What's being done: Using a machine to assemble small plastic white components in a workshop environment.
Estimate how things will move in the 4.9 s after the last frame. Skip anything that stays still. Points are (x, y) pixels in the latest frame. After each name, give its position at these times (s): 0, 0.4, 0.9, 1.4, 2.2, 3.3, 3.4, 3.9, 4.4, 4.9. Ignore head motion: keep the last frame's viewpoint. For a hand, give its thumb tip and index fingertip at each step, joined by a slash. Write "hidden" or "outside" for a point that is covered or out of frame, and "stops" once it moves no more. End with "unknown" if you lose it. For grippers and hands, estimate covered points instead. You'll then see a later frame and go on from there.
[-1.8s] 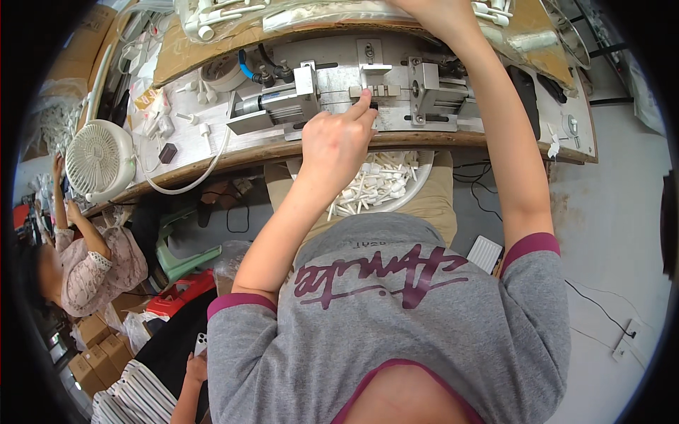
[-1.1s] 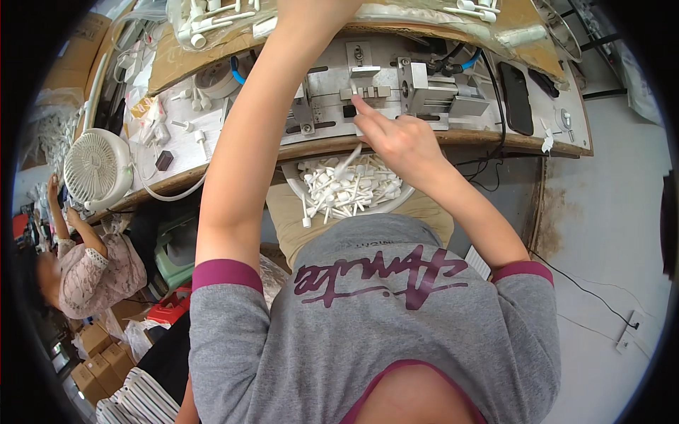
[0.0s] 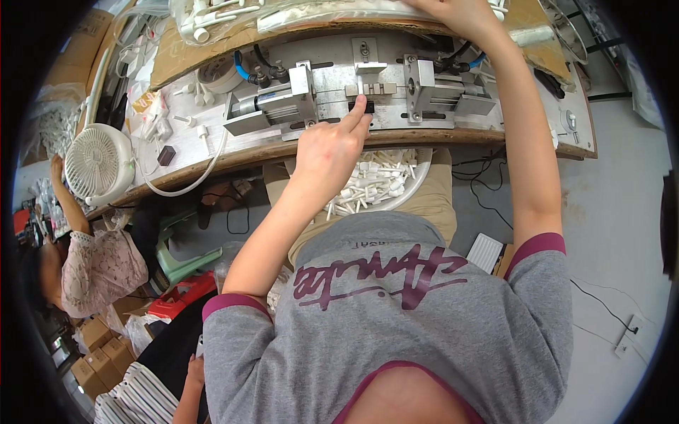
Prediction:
white plastic stemmed part: hidden (399, 47) (360, 87) (366, 103) hidden hidden hidden hidden hidden hidden
white plastic stemmed part: hidden hidden hidden (345, 39) (359, 85) hidden hidden hidden hidden hidden
white plastic stemmed part: hidden hidden hidden hidden hidden hidden hidden hidden outside (386, 101)
left hand: (360, 135)/(364, 118) (370, 125)/(366, 106) outside (348, 46)/(343, 24) (362, 130)/(362, 114) outside outside (354, 134)/(356, 114) (359, 131)/(361, 116) (314, 36)/(303, 28)
right hand: outside (396, 80)/(400, 57) (371, 126)/(368, 118) (375, 40)/(376, 24) outside (374, 130)/(369, 118) (374, 130)/(370, 119) outside (365, 10)/(368, 1) (394, 129)/(392, 110)

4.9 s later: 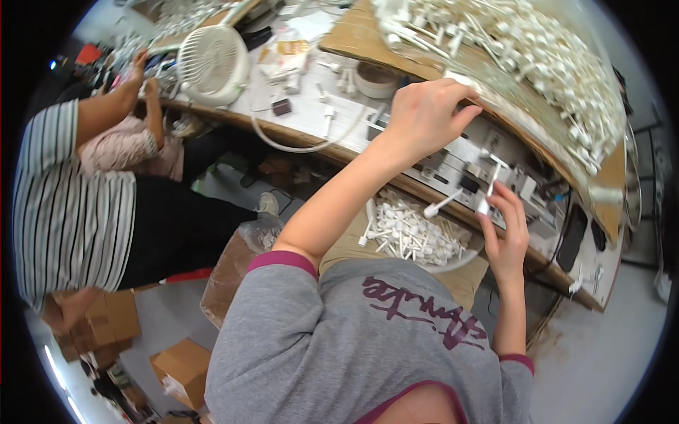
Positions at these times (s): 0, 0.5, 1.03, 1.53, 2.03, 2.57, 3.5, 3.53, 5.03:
white plastic stemmed part: (489, 191) (477, 196) (476, 172) (475, 165) hidden hidden hidden hidden hidden
white plastic stemmed part: hidden hidden hidden (508, 80) (466, 179) (475, 163) hidden hidden hidden
white plastic stemmed part: hidden hidden hidden hidden hidden (526, 101) (473, 164) (474, 165) hidden
left hand: (477, 113)/(472, 100) (473, 66)/(471, 44) (461, 49)/(460, 46) (503, 89)/(508, 78) (454, 201)/(469, 188) (455, 201)/(462, 188) (528, 86)/(530, 73) (530, 90)/(531, 75) (484, 182)/(486, 163)
right hand: (482, 214)/(490, 200) (473, 216)/(480, 202) (466, 209)/(470, 196) (459, 202)/(465, 192) (539, 81)/(549, 76) (524, 111)/(528, 100) (459, 201)/(469, 193) (458, 202)/(469, 191) (499, 198)/(510, 183)

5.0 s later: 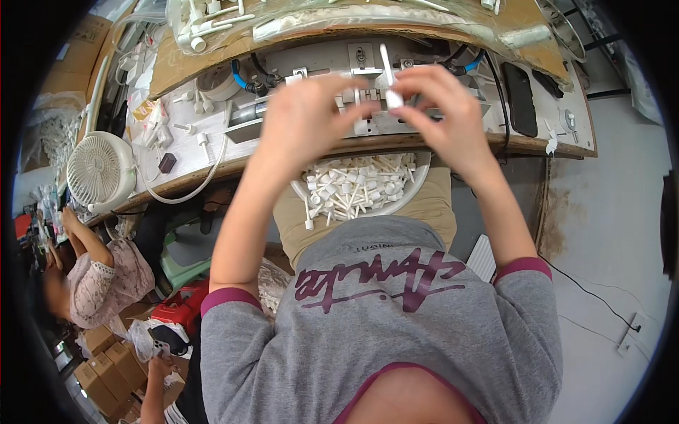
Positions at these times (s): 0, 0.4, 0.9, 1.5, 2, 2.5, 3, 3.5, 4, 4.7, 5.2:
white plastic stemmed part: (389, 79) (355, 90) hidden hidden hidden hidden hidden hidden hidden hidden hidden
white plastic stemmed part: hidden hidden hidden hidden (363, 113) (357, 89) hidden hidden hidden hidden hidden
white plastic stemmed part: (308, 217) (308, 217) (308, 217) (308, 217) (308, 217) (308, 217) (308, 217) (308, 217) (308, 217) (308, 217) (312, 191)
left hand: (368, 103)/(359, 83) outside (368, 107)/(371, 81) (366, 136)/(365, 119) outside (320, 2)/outside (359, 142)/(363, 124) (336, 154)/(331, 153) (311, 208)/(297, 182) (292, 184)/(292, 180) (317, 193)/(317, 186)
right hand: (395, 109)/(396, 86) (367, 133)/(366, 122) (383, 57)/(389, 36) (383, 8)/(408, 1) (376, 142)/(375, 128) (366, 131)/(367, 118) (394, 141)/(397, 125) (372, 194)/(372, 191) (375, 203)/(368, 197) (349, 213)/(333, 206) (342, 203)/(332, 197)

